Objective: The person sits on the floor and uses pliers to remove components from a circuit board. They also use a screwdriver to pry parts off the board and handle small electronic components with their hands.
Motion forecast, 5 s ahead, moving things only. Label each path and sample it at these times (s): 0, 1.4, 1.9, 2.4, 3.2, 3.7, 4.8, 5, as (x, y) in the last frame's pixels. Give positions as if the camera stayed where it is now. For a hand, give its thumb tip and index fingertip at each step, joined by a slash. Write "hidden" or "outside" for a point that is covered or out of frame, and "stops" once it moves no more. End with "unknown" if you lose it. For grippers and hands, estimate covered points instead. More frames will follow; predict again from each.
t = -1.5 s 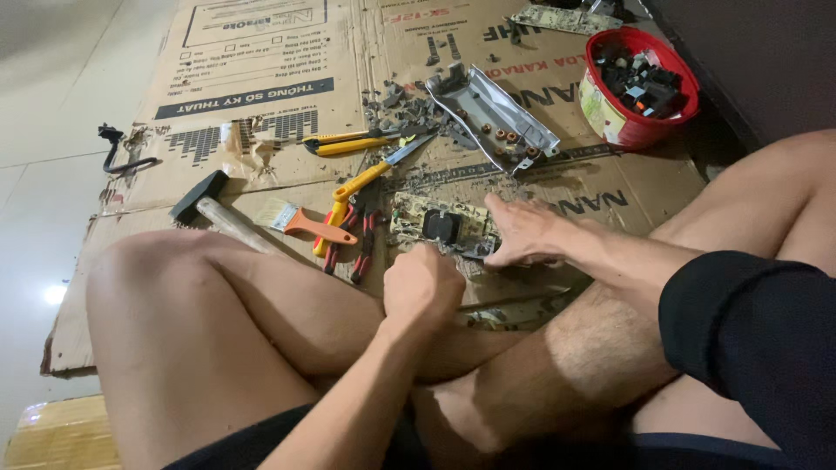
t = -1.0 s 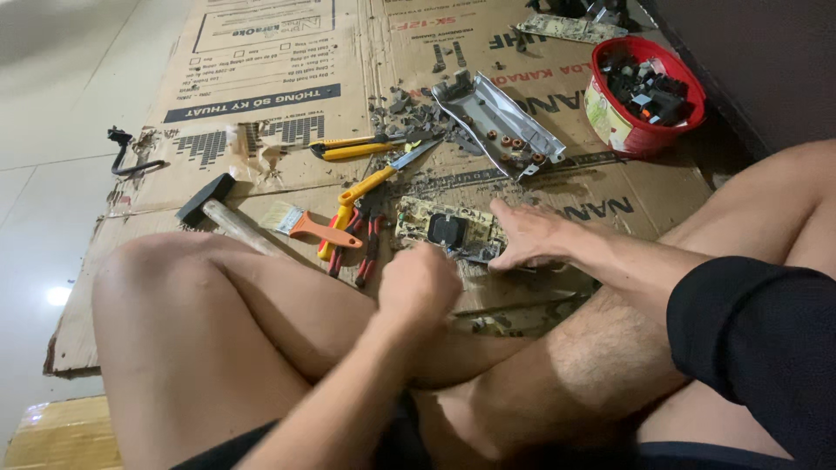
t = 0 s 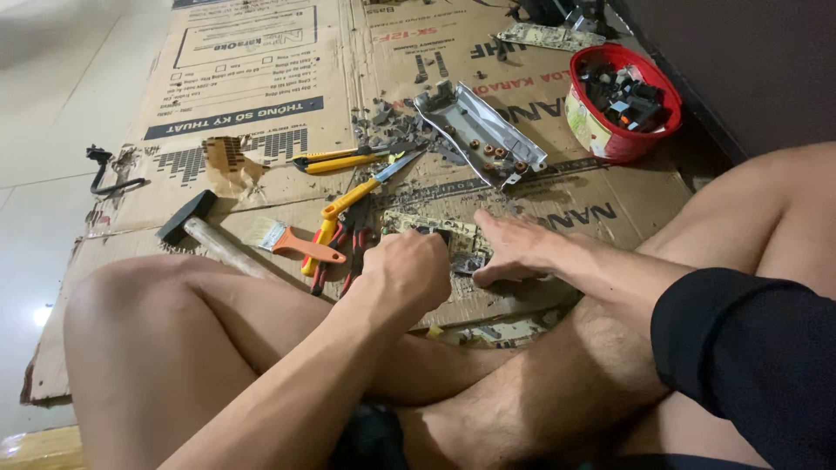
circuit board: (465, 245) (461, 236) (467, 236) (450, 238) (454, 238) (460, 239) (472, 221) (463, 221)
red and black pliers: (345, 243) (345, 243) (345, 243) (345, 243) (345, 243) (357, 240) (338, 218) (359, 226)
amber-handled screwdriver: hidden (395, 270) (422, 255) (374, 274) (360, 302) stops
orange-handled paintbrush: (290, 242) (290, 242) (290, 242) (290, 242) (290, 242) (262, 247) (257, 243) (257, 243)
left hand: (437, 266)/(437, 278) (435, 281)/(440, 297) (448, 257)/(435, 282) (393, 271)/(377, 281) (338, 250)/(321, 237) (374, 241)/(338, 219) (358, 258)/(345, 259) (368, 248)/(369, 258)
right hand: (475, 282)/(486, 239) (466, 284)/(492, 237) (477, 271)/(489, 229) (446, 266)/(458, 236) (457, 245)/(464, 242) (466, 277)/(486, 229) (461, 258)/(487, 211) (443, 248)/(482, 221)

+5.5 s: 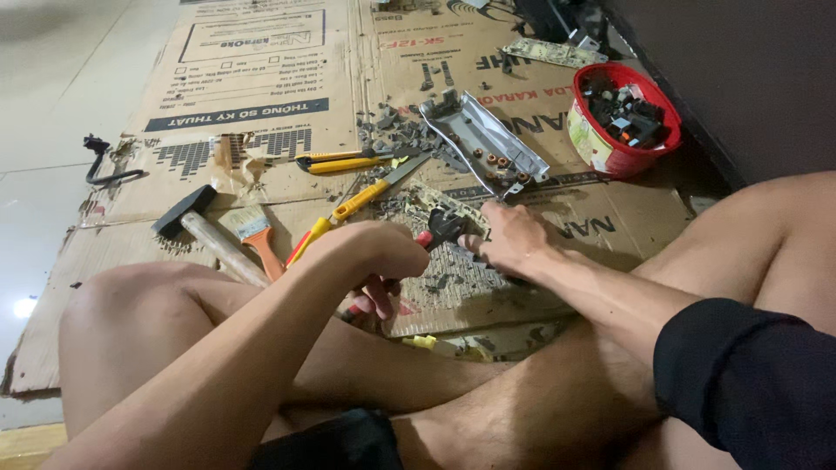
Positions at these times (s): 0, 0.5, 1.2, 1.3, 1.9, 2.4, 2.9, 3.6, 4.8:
circuit board: (473, 227) (474, 222) (481, 234) (482, 236) (477, 235) (484, 230) (483, 217) (496, 236) (491, 222)
red and black pliers: (418, 244) (434, 254) (438, 253) (440, 255) (459, 252) (440, 259) (436, 255) (420, 248) (438, 248)
left hand: (410, 270)/(408, 269) (432, 276)/(411, 301) (442, 265)/(399, 298) (443, 260)/(402, 294) (453, 271)/(428, 284) (449, 278)/(436, 293) (443, 281)/(432, 295) (395, 263)/(399, 247) (435, 286)/(426, 291)
right hand: (467, 246)/(486, 236) (478, 230)/(488, 234) (490, 259)/(497, 254) (489, 257)/(497, 255) (483, 246)/(493, 243) (491, 207)/(498, 237) (490, 192)/(506, 232) (472, 188)/(500, 216) (474, 176)/(496, 213)

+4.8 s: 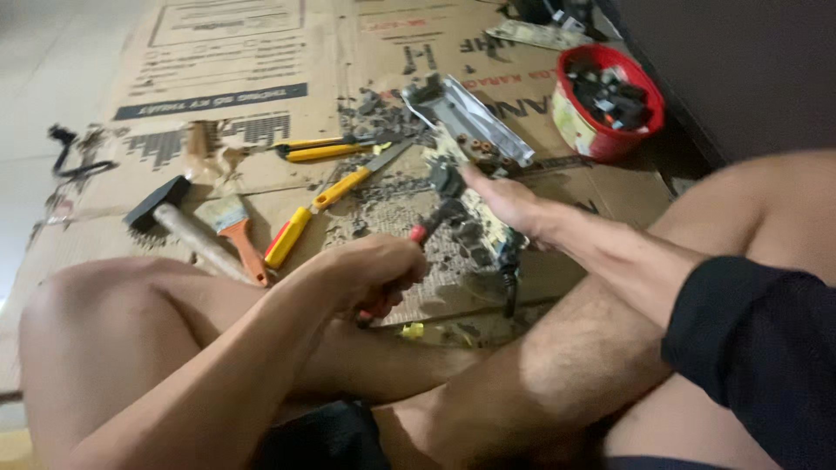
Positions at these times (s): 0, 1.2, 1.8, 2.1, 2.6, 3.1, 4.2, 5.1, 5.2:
red and black pliers: (417, 236) (418, 235) (398, 232) (408, 239) (419, 237) (411, 214) (398, 241) (344, 280) (344, 280)
left hand: (417, 276)/(409, 281) (417, 262)/(407, 270) (367, 244)/(373, 227) (402, 263)/(400, 259) (425, 278)/(424, 275) (405, 234)/(396, 229) (400, 249)/(388, 252) (448, 262)/(439, 254) (442, 256)/(437, 255)
right hand: (453, 161)/(479, 200) (448, 183)/(469, 215) (451, 159)/(483, 192) (448, 165)/(477, 198) (467, 168)/(476, 201) (457, 148)/(477, 183) (468, 214)/(456, 189) (426, 238)/(416, 250) (424, 239)/(421, 251)

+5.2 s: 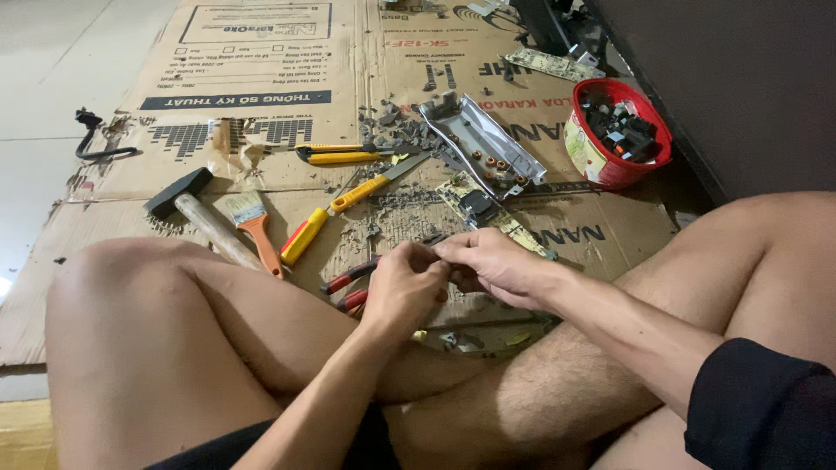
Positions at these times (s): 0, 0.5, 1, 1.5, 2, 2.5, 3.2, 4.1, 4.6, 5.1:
small electronic component: (440, 260) (441, 256) (439, 259) (441, 259) (439, 260) (439, 261) (440, 260) (437, 250) (460, 236) (484, 222)
right hand: (435, 248)/(431, 259) (438, 253)/(437, 251) (435, 265)/(437, 268) (440, 259)/(439, 259) (442, 265)/(440, 259) (443, 262)/(435, 252) (441, 259)/(446, 263) (431, 251)/(441, 272) (573, 145)/(566, 150) (495, 223)/(486, 213)

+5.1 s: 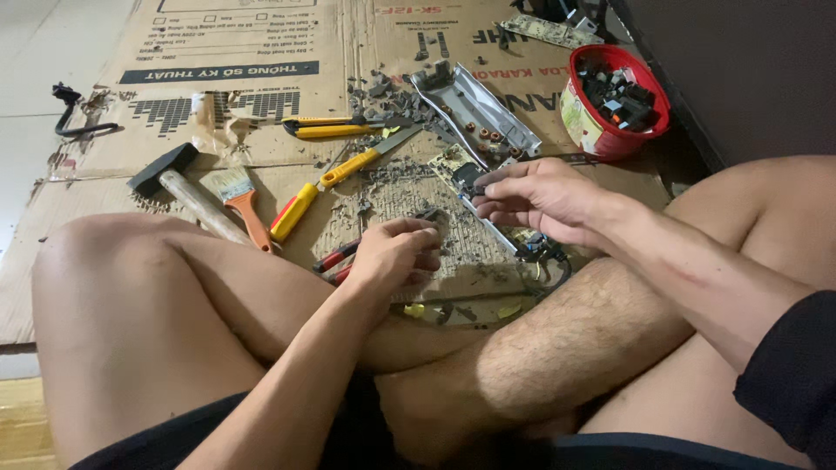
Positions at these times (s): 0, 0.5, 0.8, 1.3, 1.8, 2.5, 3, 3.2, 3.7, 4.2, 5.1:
yellow-handled knife: (367, 157) (367, 157) (367, 157) (367, 157) (367, 157) (368, 175) (450, 158) (494, 185) (479, 192) stops
small electronic component: (475, 192) (462, 222) (454, 239) (454, 241) (459, 238) (456, 249) (463, 203) (490, 201) (480, 199) stops
left hand: (437, 237)/(436, 232) (452, 234)/(445, 229) (450, 243)/(445, 242) (454, 246)/(448, 252) (430, 216)/(432, 225) (367, 202)/(350, 197) (452, 181)/(462, 175) (489, 179)/(486, 203) (466, 193)/(469, 191) (464, 203)/(475, 191) (467, 196)/(467, 185)
right hand: (487, 193)/(478, 183) (470, 224)/(463, 212) (455, 243)/(451, 237) (453, 242)/(454, 245) (463, 233)/(468, 238) (459, 249)/(454, 247) (459, 200)/(458, 204) (469, 206)/(459, 207) (483, 195)/(483, 200) (477, 200)/(480, 204) (473, 199)/(470, 202)

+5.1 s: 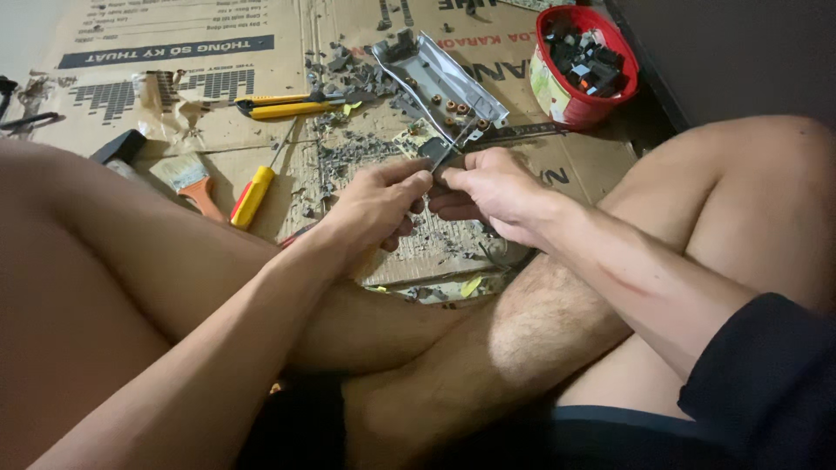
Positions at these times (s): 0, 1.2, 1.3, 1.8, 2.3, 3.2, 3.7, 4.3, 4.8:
circuit board: (431, 150) (431, 150) (431, 150) (431, 150) (431, 150) (431, 150) (431, 150) (444, 180) (445, 152)
red and black pliers: (298, 236) (298, 236) (298, 236) (298, 236) (298, 236) (298, 236) (375, 206) (352, 200) (388, 209)
yellow-handled knife: (432, 170) (434, 170) (432, 167) (435, 164) (424, 167) (347, 157) (294, 189) stops
left hand: (423, 172)/(426, 160) (418, 172)/(425, 162) (419, 172)/(426, 162) (426, 165)/(429, 153) (409, 173)/(416, 165) (365, 172)/(367, 168) (367, 235)/(355, 215) (347, 217)/(333, 222) (386, 233)/(382, 250)
right hand: (433, 175)/(432, 178) (430, 168)/(429, 177) (430, 170)/(428, 176) (435, 168)/(433, 174) (437, 170)/(433, 173) (487, 128)/(479, 135) (498, 93)/(502, 113) (459, 216)/(466, 197) (466, 159)/(464, 159)

